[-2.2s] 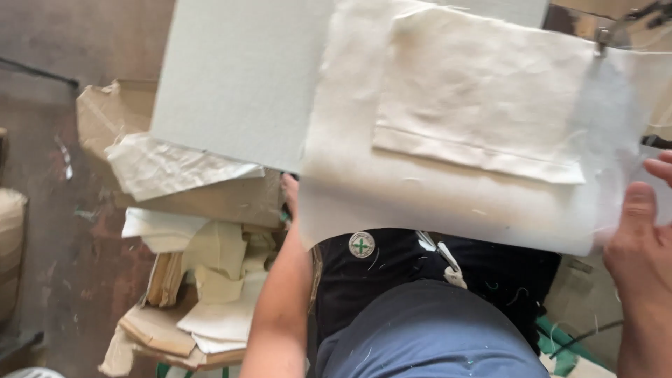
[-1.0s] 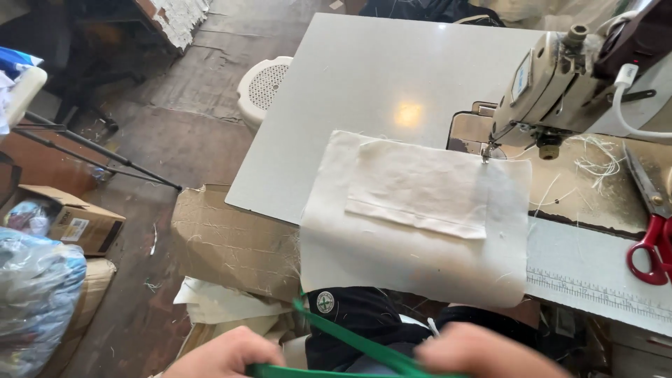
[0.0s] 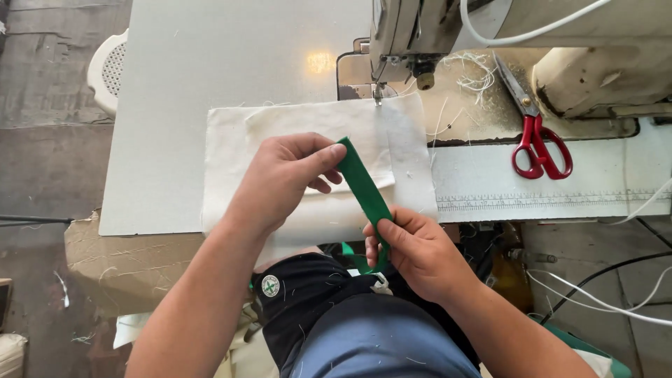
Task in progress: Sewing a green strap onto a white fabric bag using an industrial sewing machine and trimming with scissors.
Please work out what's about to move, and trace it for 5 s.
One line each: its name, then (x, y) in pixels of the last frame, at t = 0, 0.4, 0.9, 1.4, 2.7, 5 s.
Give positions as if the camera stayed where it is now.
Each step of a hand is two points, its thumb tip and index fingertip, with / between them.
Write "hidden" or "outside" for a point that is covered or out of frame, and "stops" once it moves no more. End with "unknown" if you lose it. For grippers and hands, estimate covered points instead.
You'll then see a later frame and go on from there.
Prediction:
white fabric bag panel with pocket: (315, 178) (315, 178) (315, 178) (315, 178) (293, 155) (293, 154)
green strap: (370, 200) (355, 196) (346, 204) (378, 162) stops
left hand: (340, 151)/(346, 160) (323, 140)/(329, 160) (322, 127)/(327, 143) (366, 95)/(367, 92) (372, 116)/(378, 111) (382, 149)/(371, 107)
right hand: (382, 221)/(369, 234) (373, 228)/(361, 220) (363, 256)/(360, 219) (378, 169)/(376, 160) (375, 182)/(378, 164) unknown

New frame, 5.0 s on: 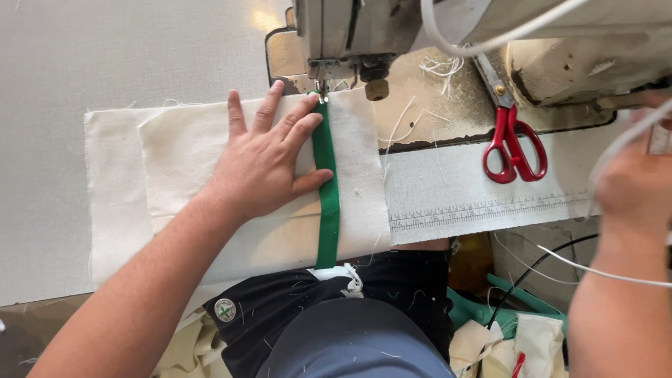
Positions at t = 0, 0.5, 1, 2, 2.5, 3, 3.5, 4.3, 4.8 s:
white fabric bag panel with pocket: (215, 200) (213, 198) (215, 193) (241, 231) (241, 231) (241, 231) (220, 214) (224, 192) (218, 164)
green strap: (329, 194) (329, 192) (328, 197) (358, 247) (342, 244) (322, 226) (333, 206) (336, 196) (328, 175)
left hand: (333, 175)/(317, 117) (334, 174)/(318, 112) (336, 215)/(315, 147) (294, 141)/(287, 164) (253, 129)/(271, 119) (325, 235)/(314, 262) (315, 189)/(304, 170) (339, 198)/(323, 144) (332, 158)/(320, 102)

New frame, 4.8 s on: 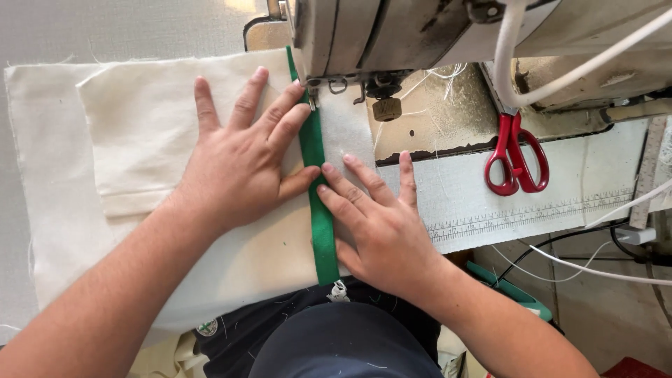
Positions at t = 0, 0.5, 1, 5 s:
white fabric bag panel with pocket: (189, 189) (193, 204) (190, 193) hidden
green strap: (318, 189) (317, 186) (317, 174) (327, 148)
left hand: (323, 172)/(307, 104) (316, 161)/(302, 123) (321, 177)/(301, 121) unknown
right hand: (331, 235)/(318, 190) (338, 243)/(315, 222) (338, 256)/(319, 210) (478, 133)/(516, 166)

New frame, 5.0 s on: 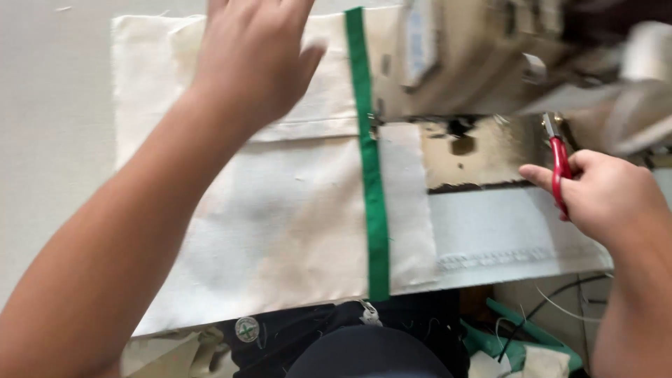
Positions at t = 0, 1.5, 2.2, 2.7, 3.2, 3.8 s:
white fabric bag panel with pocket: hidden (276, 189) (274, 148) (269, 132) (300, 150) (277, 142)
green strap: (372, 173) (369, 192) (369, 185) (365, 178) (368, 190) (371, 194)
right hand: (520, 168)/(557, 200) (381, 290)/(375, 251) (384, 258)/(378, 227) (382, 247)/(374, 209) outside outside

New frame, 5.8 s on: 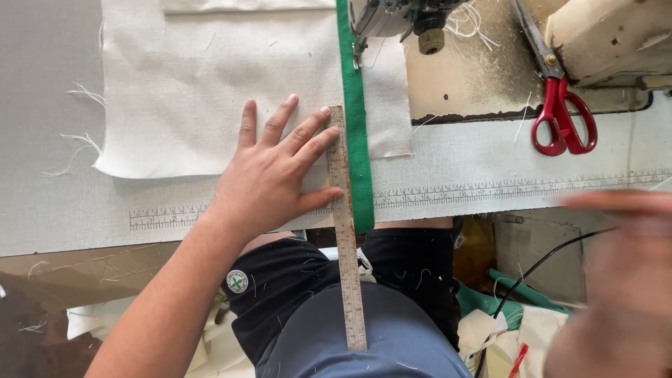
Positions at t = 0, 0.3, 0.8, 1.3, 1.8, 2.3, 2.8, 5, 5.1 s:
white fabric bag panel with pocket: (242, 73) (242, 73) (242, 73) (242, 73) (242, 73) (242, 73) (242, 73) (253, 56) (253, 53)
metal ruler: (345, 229) (346, 226) (347, 227) (349, 230) (349, 231) (349, 231) (350, 232) outside outside
thin marking pen: hidden (382, 209) (382, 210) (395, 76) (377, 81) (378, 82) (388, 80) outside outside
left hand: (344, 194)/(337, 129) (344, 193)/(338, 126) (345, 194)/(339, 126) (350, 176)/(342, 128) (352, 176)/(348, 127) (351, 173)/(349, 126) (352, 173)/(351, 126) (357, 137)/(352, 93) (358, 138)/(353, 95)

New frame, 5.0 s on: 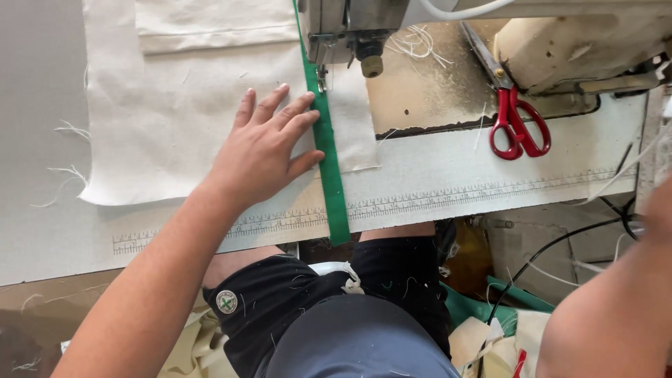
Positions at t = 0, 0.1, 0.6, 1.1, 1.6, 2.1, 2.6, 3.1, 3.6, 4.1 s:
white fabric bag panel with pocket: (215, 89) (216, 87) (210, 75) (211, 47) (203, 43) (239, 61) (256, 164) (249, 162) (252, 154) (244, 147)
green strap: (326, 142) (326, 140) (320, 126) (316, 105) (319, 103) (320, 110) (347, 83) (352, 80) (354, 72) (348, 66)
left hand: (323, 154)/(317, 115) (324, 155)/(318, 117) (332, 161)/(315, 113) (326, 136)/(312, 85) (326, 115)/(316, 60) outside (277, 123)/(260, 69) (313, 131)/(319, 95) (311, 125)/(320, 88) (308, 114)/(313, 76)
right hand: (656, 119)/(617, 115) (494, 164)/(487, 144) (345, 207)/(337, 171) (337, 181)/(330, 146) (495, 132)/(506, 84) (312, 204)/(324, 154) (413, 87)/(410, 91) (538, 45)/(537, 61) (547, 98)/(573, 82) unknown

